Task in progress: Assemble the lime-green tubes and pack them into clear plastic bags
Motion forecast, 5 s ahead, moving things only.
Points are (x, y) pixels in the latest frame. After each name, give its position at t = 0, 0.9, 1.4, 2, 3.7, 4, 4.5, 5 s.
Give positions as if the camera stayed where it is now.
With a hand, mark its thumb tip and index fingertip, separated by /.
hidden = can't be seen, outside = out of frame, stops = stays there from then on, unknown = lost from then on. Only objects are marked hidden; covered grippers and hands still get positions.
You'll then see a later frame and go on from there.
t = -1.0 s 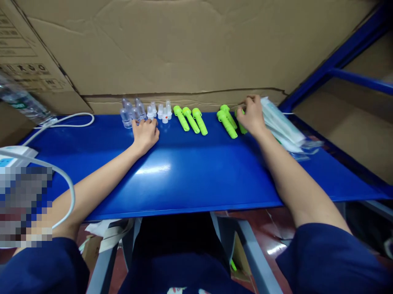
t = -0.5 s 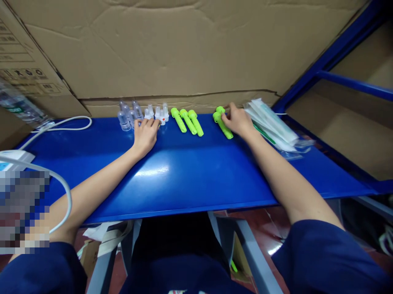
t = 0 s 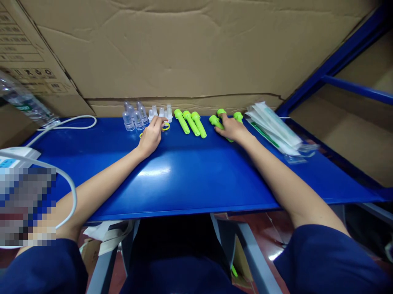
lime-green tube: (219, 125) (211, 118) (184, 136) (180, 138) (191, 147) stops
yellow rubber ring: (166, 126) (166, 126) (169, 129) (168, 131) (179, 129) (177, 129) (178, 130) (181, 128)
left hand: (162, 124)/(167, 122) (163, 120)/(165, 121) (170, 123)/(168, 123) (172, 126)/(172, 127) (179, 133)/(173, 122) (180, 133)/(169, 122) (180, 132)/(168, 126) (178, 133)/(176, 130)
right hand: (215, 129)/(220, 117) (207, 122)/(209, 108) (184, 142)/(178, 129) (181, 144)/(174, 130) (176, 144)/(172, 127) (175, 144)/(174, 128) (176, 143)/(176, 128) (174, 140)/(179, 127)

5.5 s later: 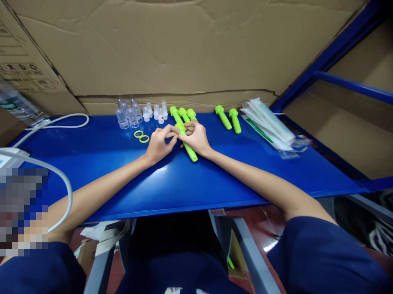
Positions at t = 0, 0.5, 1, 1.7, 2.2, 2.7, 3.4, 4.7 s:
left hand: (176, 135)/(177, 134) (175, 132)/(178, 125) (175, 131)/(180, 121) (175, 133)/(174, 125) (175, 135)/(174, 124) (177, 130)/(171, 126) stops
right hand: (171, 135)/(183, 127) (173, 132)/(180, 123) (171, 137)/(175, 119) (174, 134)/(182, 120) (175, 138)/(181, 123) (173, 138)/(180, 125) (173, 135)/(180, 123) (171, 139)/(177, 126)

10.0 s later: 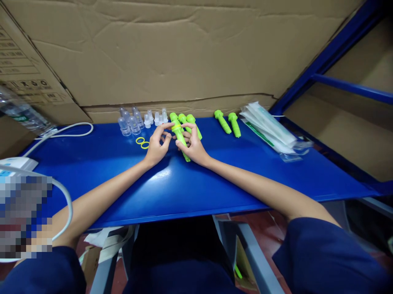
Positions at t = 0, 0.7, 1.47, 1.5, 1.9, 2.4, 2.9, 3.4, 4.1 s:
lime-green tube: (182, 142) (183, 140) (183, 138) (183, 138) (181, 134) (181, 130) (182, 132) (183, 134) (184, 130)
yellow rubber ring: (176, 128) (177, 128) (178, 127) (178, 127) (177, 124) (177, 122) (177, 126) (179, 128) (181, 121)
left hand: (171, 134)/(174, 126) (171, 138)/(175, 130) (171, 139)/(175, 129) (171, 139)/(175, 129) (172, 141)/(176, 123) (174, 141)/(177, 120) (175, 142)/(175, 117) (173, 143)/(181, 121) (175, 142)/(171, 117)
right hand: (173, 142)/(181, 128) (175, 139)/(182, 129) (176, 137)/(178, 124) (176, 137)/(178, 124) (176, 140)/(175, 120) (175, 140)/(181, 118) (177, 142)/(177, 119) (179, 142)/(177, 121) (174, 140)/(184, 127)

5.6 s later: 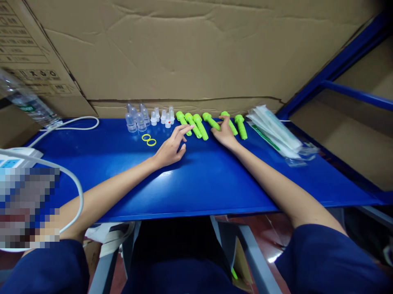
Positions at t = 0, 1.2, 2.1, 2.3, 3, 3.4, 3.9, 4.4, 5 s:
lime-green tube: (230, 123) (230, 123) (226, 121) (226, 121) (225, 124) (229, 122) (228, 118) (195, 149) (196, 147)
yellow rubber ring: (151, 142) hidden hidden hidden hidden hidden (166, 125) (174, 127) (176, 129)
left hand: (183, 145)/(195, 126) (168, 135)/(167, 133) (172, 140)/(180, 142) (171, 140)/(177, 138) (173, 141)/(172, 139) (173, 139)/(172, 140) (163, 119)/(162, 125) (172, 122)/(168, 127) (176, 127)/(171, 130)
right hand: (212, 130)/(218, 118) (232, 122)/(235, 114) (224, 126)/(227, 118) (223, 127)/(227, 120) (221, 126)/(227, 120) (223, 125)/(229, 117) (208, 118)/(216, 100) (180, 146)/(179, 132) (181, 144)/(180, 132)

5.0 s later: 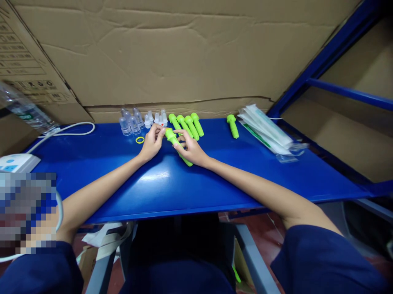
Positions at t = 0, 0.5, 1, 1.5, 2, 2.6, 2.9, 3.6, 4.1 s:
lime-green tube: (178, 146) (182, 146) (182, 147) (182, 150) (182, 151) (183, 149) (183, 148) (184, 149) (185, 151)
yellow rubber ring: (166, 131) (171, 131) (172, 131) (174, 133) stops
left hand: (167, 129)/(164, 132) (174, 136)/(170, 128) (175, 137)/(175, 131) (173, 135)/(173, 130) (172, 134)/(173, 130) (173, 134)/(176, 131) (173, 134)/(172, 133) (172, 136)/(171, 138) (173, 136)/(172, 137)

